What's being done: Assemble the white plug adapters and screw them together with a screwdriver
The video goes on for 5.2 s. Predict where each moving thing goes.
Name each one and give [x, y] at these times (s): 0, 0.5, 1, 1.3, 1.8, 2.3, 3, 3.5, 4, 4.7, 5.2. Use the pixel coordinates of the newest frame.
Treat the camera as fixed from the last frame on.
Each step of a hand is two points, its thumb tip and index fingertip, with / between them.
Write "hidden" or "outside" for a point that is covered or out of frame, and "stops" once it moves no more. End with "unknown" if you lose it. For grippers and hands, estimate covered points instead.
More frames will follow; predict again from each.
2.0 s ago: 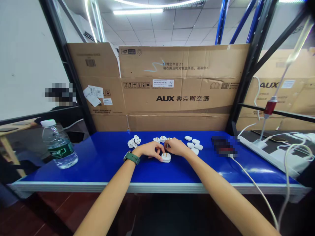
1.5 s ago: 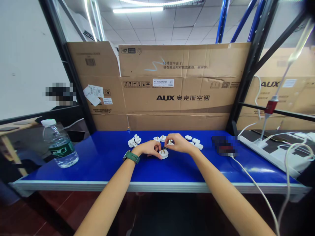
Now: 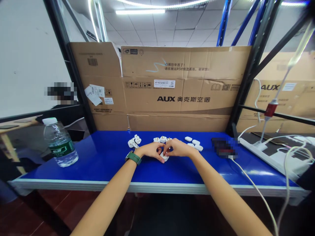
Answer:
white plug adapter: [165, 157] [167, 157] [168, 157] [168, 157] [168, 157] [168, 157] [168, 157] [168, 158] [157, 144] stops
left hand: [164, 164]/[165, 153] [167, 166]/[168, 155] [168, 166]/[170, 155] [168, 166]/[170, 155] [168, 165]/[170, 155] [169, 165]/[170, 154] [169, 165]/[170, 155] [169, 165]/[170, 155] [159, 148]/[159, 141] [139, 143]/[137, 138] [140, 141]/[140, 139]
right hand: [166, 156]/[164, 157] [174, 129]/[176, 136] [172, 131]/[174, 139] [171, 133]/[174, 140] [169, 137]/[170, 140] [166, 142]/[164, 138] [167, 139]/[163, 134] [163, 139]/[163, 134] [179, 129]/[178, 130] [189, 141]/[189, 138] [184, 135]/[184, 132]

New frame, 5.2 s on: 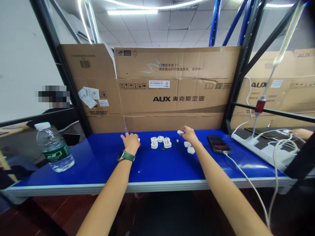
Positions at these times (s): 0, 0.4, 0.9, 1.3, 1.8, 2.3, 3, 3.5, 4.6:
small screwdriver: hidden hidden hidden [185, 149] [183, 150] [182, 151] [181, 153] [180, 153] hidden
white plug adapter body: [138, 140] [148, 132] [162, 141] [162, 140] [163, 140] [163, 141] [164, 139] [165, 140] [167, 162]
white plug cover: [180, 132] [178, 124] [173, 131] [169, 137] [168, 137] [166, 140] [165, 137] hidden hidden
left hand: [137, 142]/[137, 140] [150, 134]/[150, 130] [164, 147]/[164, 138] [163, 144]/[165, 137] [165, 144]/[164, 136] [166, 144]/[166, 138] [167, 141]/[165, 135] [168, 141]/[166, 135] [161, 135]/[162, 140]
right hand: [181, 134]/[181, 131] [181, 123]/[175, 122] [176, 124]/[171, 133] [169, 130]/[168, 138] [165, 130]/[168, 138] [162, 136]/[167, 139] [164, 131]/[166, 139] [163, 134]/[165, 140] [163, 158]/[173, 160]

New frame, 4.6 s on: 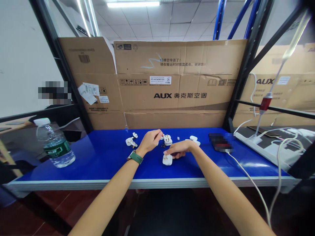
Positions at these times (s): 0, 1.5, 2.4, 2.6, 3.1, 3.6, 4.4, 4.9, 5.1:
white plug adapter body: [167, 160] [167, 158] [164, 155] stops
left hand: [162, 133]/[163, 137] [165, 166]/[168, 156] [163, 161]/[162, 153] [163, 161]/[164, 153] [163, 161]/[163, 153] [164, 161]/[164, 153] stops
right hand: [163, 155]/[174, 158] [167, 146]/[165, 146] [166, 150]/[161, 150] [166, 151]/[162, 151] [166, 152]/[163, 152] [166, 153]/[163, 153] [163, 140]/[164, 142] [168, 126]/[171, 134] [166, 127]/[169, 135]

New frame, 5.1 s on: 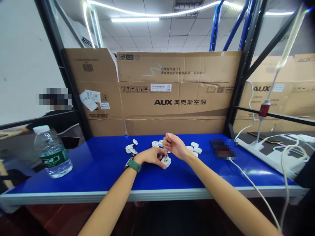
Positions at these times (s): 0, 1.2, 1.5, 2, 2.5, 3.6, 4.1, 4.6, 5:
white plug adapter body: [166, 161] [166, 162] [166, 162] [166, 162] [166, 161] [166, 161] [157, 150] [159, 145] [161, 145]
left hand: [166, 170]/[167, 160] [165, 170]/[167, 159] [166, 170]/[167, 160] [166, 170]/[166, 160] [166, 170]/[167, 160] [166, 170]/[167, 160] [159, 155]/[160, 147] [161, 151]/[162, 143] [162, 150]/[163, 144]
right hand: [168, 134]/[171, 142] [161, 146]/[160, 140] [162, 142]/[161, 140] [165, 142]/[160, 140] [164, 143]/[160, 140] [163, 143]/[162, 140] [178, 134]/[175, 135] [173, 149]/[170, 149] [172, 150]/[167, 146]

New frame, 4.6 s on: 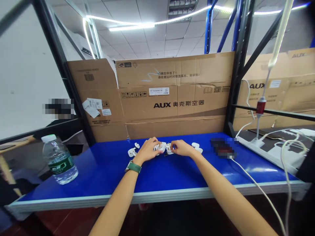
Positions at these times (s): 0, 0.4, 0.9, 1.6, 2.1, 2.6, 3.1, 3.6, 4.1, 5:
white plug adapter body: hidden hidden hidden [146, 148] [150, 136] [163, 143] [160, 145] [161, 145] [167, 146] [168, 165]
white plug cover: hidden hidden hidden [189, 148] [173, 135] [170, 137] [165, 142] [165, 142] [170, 146] hidden
left hand: [163, 153]/[163, 145] [164, 152]/[164, 146] [140, 145]/[141, 141] [147, 148]/[146, 147] [153, 140]/[150, 133] [167, 149]/[166, 139] [168, 147]/[165, 140] [168, 148]/[166, 137] [169, 152]/[170, 140] [166, 170]/[170, 160]
right hand: [174, 150]/[171, 150] [173, 151]/[168, 148] [180, 143]/[176, 139] [188, 153]/[190, 147] [175, 138]/[172, 133] [172, 139]/[169, 135] [164, 148]/[166, 140] [165, 145]/[163, 141] [168, 141]/[170, 142] [169, 155]/[167, 156]

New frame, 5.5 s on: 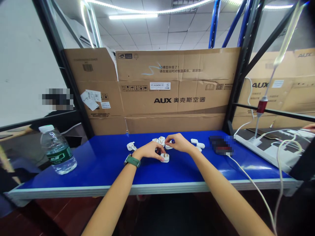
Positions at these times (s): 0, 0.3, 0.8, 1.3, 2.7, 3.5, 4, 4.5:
small dark screw: [165, 145] [164, 151] [164, 152] [164, 153] hidden hidden hidden hidden
right hand: [167, 144]/[165, 144] [167, 150]/[164, 151] [167, 154]/[163, 154] [166, 153]/[165, 154] [169, 131]/[172, 138] [167, 133]/[172, 140] [166, 137]/[163, 137] [166, 141]/[160, 134]

